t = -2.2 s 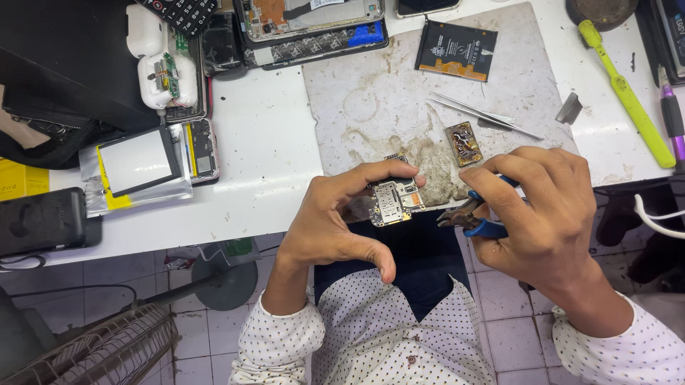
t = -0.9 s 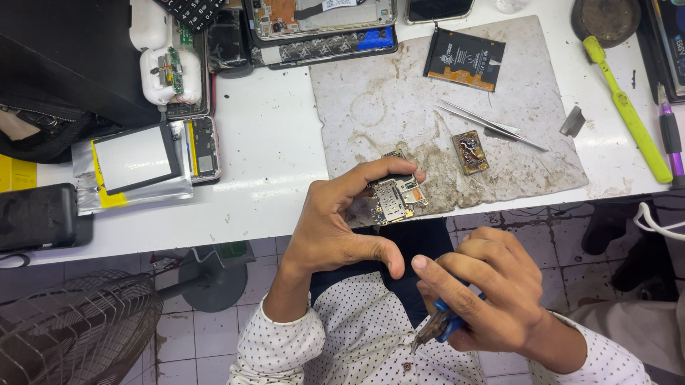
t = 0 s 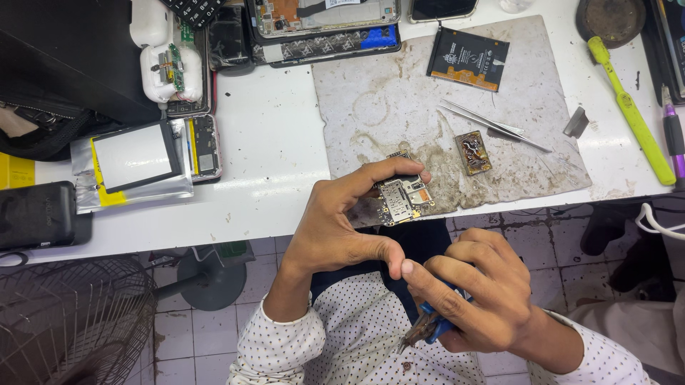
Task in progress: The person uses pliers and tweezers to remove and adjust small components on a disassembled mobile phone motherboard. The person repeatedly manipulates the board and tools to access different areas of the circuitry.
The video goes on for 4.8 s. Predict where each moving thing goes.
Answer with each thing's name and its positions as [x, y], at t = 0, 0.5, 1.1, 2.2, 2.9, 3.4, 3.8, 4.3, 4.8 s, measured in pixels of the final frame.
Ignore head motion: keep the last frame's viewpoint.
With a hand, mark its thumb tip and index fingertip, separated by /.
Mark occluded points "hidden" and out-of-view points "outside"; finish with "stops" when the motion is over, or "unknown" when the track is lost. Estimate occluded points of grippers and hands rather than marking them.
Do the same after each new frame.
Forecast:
phone motherboard: [402, 199] [404, 199] [406, 201] [401, 199] [388, 198] [379, 199] stops
blue-handled pliers: [435, 320] [432, 319] [432, 315] [476, 217] [437, 199] [426, 202] [422, 198] [426, 192] [436, 191]
left hand: [410, 269]/[414, 169] [412, 269]/[415, 172] [411, 276]/[415, 176] [411, 238]/[410, 168] [380, 224]/[417, 162] [381, 221]/[402, 153] [377, 222]/[399, 152] stops
right hand: [428, 313]/[410, 260] [426, 311]/[408, 260] [424, 301]/[411, 261] [487, 228]/[482, 174] [459, 177]/[442, 168] [449, 183]/[429, 164] [445, 178]/[420, 158] [432, 173]/[413, 151] [444, 177]/[422, 155]

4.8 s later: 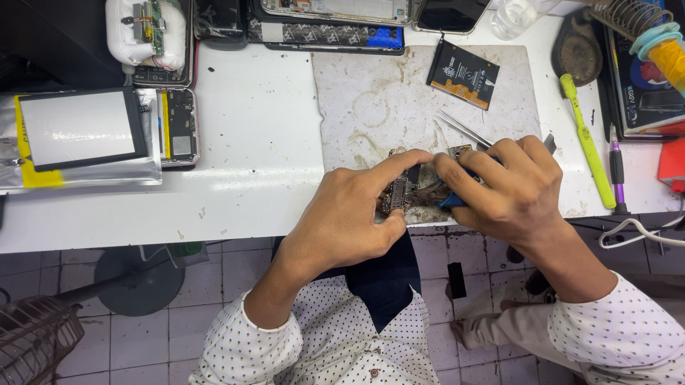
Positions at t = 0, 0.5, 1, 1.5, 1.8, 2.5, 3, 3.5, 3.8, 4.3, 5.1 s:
blue-handled pliers: [447, 194] [452, 200] [448, 202] [438, 198] [430, 199] [431, 205] [434, 203] [434, 201] [432, 202] [440, 204] [433, 206]
right hand: [452, 181]/[441, 157] [460, 199]/[443, 170] [460, 196]/[442, 162] [457, 191]/[441, 160] [461, 173]/[441, 152] [461, 193]/[444, 157] [455, 198]/[444, 160] [452, 189]/[436, 150] [455, 196]/[440, 155] [457, 213]/[440, 172] [456, 184]/[437, 160]

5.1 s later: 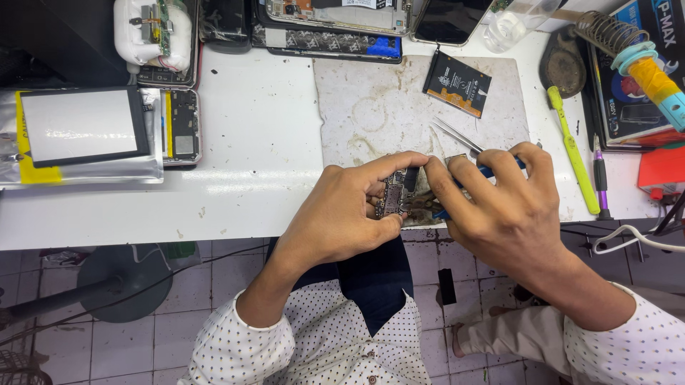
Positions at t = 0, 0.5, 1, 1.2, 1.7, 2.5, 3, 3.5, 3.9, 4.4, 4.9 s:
phone motherboard: [397, 194] [392, 192] [393, 190] [395, 191] [404, 189] [408, 196] [408, 190] [409, 189] [415, 190] [413, 192] [412, 198]
blue-handled pliers: [435, 205] [426, 202] [434, 206] [452, 200] [540, 147] [518, 153] stops
metal tweezers: [464, 140] [464, 140] [464, 140] [464, 140] [464, 140] [495, 123] [519, 188] [456, 207] [443, 206] [440, 210] [437, 212]
left hand: [389, 223]/[418, 158] [391, 223]/[416, 153] [390, 223]/[414, 155] [398, 222]/[423, 149] [407, 223]/[420, 142] [417, 228]/[424, 166] [421, 221]/[423, 158] [417, 216]/[423, 157] [419, 217]/[429, 160] [427, 213]/[426, 166] [419, 213]/[427, 177]
right hand: [454, 186]/[437, 162] [444, 184]/[435, 156] [446, 221]/[429, 176] [447, 209]/[433, 185] [508, 153]/[544, 136] [497, 154]/[501, 155] [511, 222]/[527, 189] [435, 222]/[449, 211] [426, 221]/[441, 210] [423, 222]/[438, 210] [427, 222]/[435, 214]

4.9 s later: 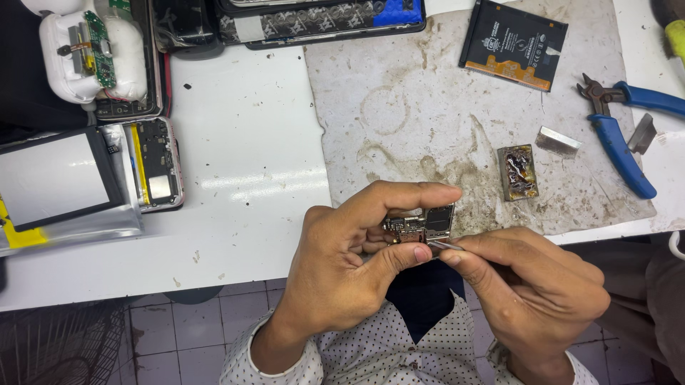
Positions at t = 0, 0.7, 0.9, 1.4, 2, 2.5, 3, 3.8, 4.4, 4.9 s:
phone motherboard: [421, 225] [419, 213] [414, 210] [411, 203] [399, 193] [399, 205] [400, 213] [430, 211] stops
metal tweezers: [455, 247] [452, 230] [445, 223] [442, 215] [505, 239] [625, 197] [480, 163] [463, 161] stops
small box of brown flux: [518, 172] [518, 172] [518, 172] [518, 172] [518, 172] [518, 172] [564, 139] [541, 128] [541, 128] [535, 158]
shiny flat metal blade: [558, 141] [558, 141] [558, 141] [558, 141] [558, 141] [558, 141] [558, 141] [558, 141] [558, 141] [598, 121]
left hand: [430, 246]/[442, 195] [428, 237]/[440, 182] [423, 228]/[434, 176] [421, 224]/[425, 169] [415, 220]/[392, 140] [414, 231]/[395, 153] [412, 238]/[403, 175] [430, 214]/[433, 193] [473, 252]/[444, 206] [472, 237]/[437, 201]
right hand: [452, 242]/[463, 232] [447, 219]/[464, 223] [450, 215]/[460, 217] [440, 209]/[459, 212] [518, 252]/[515, 227] [555, 216]/[538, 205] [496, 192]/[513, 181] [452, 227]/[463, 208] [622, 147]/[640, 131] [606, 133]/[624, 120]

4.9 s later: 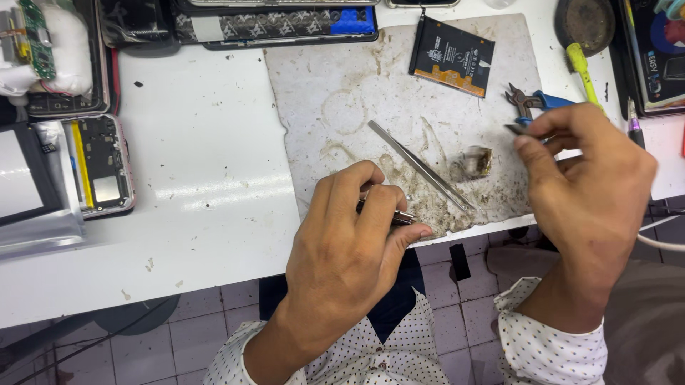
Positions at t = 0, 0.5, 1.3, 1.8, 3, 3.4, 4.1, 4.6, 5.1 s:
phone motherboard: [394, 215] [382, 213] [401, 219] [374, 216] [376, 221] [380, 212] [379, 211] [377, 209] [388, 190]
small box of brown flux: [474, 164] [451, 159] stops
shiny flat metal blade: [520, 132] [445, 225] [438, 229] [437, 232] [421, 224] [416, 219] [416, 217] [421, 207] [429, 204]
left hand: [429, 234]/[397, 201] [416, 218]/[385, 202] [406, 229]/[384, 205] [394, 218]/[389, 210] [413, 245]/[387, 207] [419, 242]/[387, 213] [416, 236]/[384, 205] [413, 232]/[380, 186] [402, 216]/[365, 154]
right hand: [527, 141]/[539, 131] [442, 219]/[458, 209] [438, 223]/[453, 215] [435, 220]/[448, 215] [422, 212]/[431, 197] [421, 210]/[429, 192] [421, 211]/[431, 194] [424, 197]/[433, 180] [420, 195]/[436, 181]

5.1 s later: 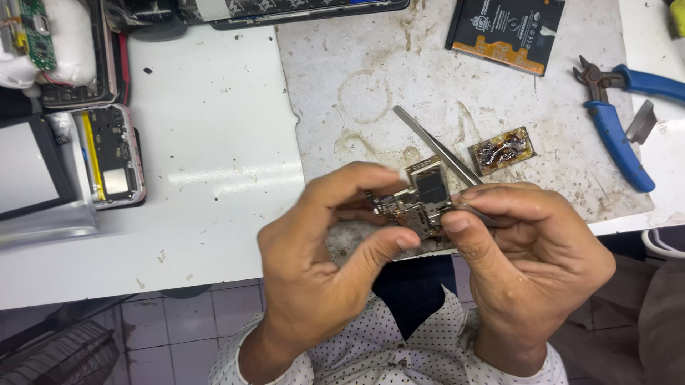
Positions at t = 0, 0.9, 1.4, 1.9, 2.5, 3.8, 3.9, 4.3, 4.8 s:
phone motherboard: [415, 200] [414, 237] [414, 238] [412, 233] [419, 242] [409, 239] [418, 239] [418, 246] [411, 250]
shiny flat metal blade: [471, 211] [454, 255] [448, 254] [444, 250] [445, 253] [436, 250] [434, 252] [438, 258] [442, 257]
left hand: [428, 238]/[385, 160] [420, 254]/[400, 204] [417, 249]/[395, 210] [407, 245]/[395, 206] [416, 259]/[401, 209] [396, 232]/[396, 199] [400, 232]/[403, 203] [388, 239]/[403, 195] [393, 236]/[399, 194]
right hand: [458, 205]/[481, 189] [461, 246]/[487, 232] [455, 253]/[481, 236] [440, 255]/[463, 243] [441, 244]/[457, 260] [435, 248]/[456, 252] [425, 251]/[443, 248] [435, 253]/[454, 269] [431, 260]/[459, 276]

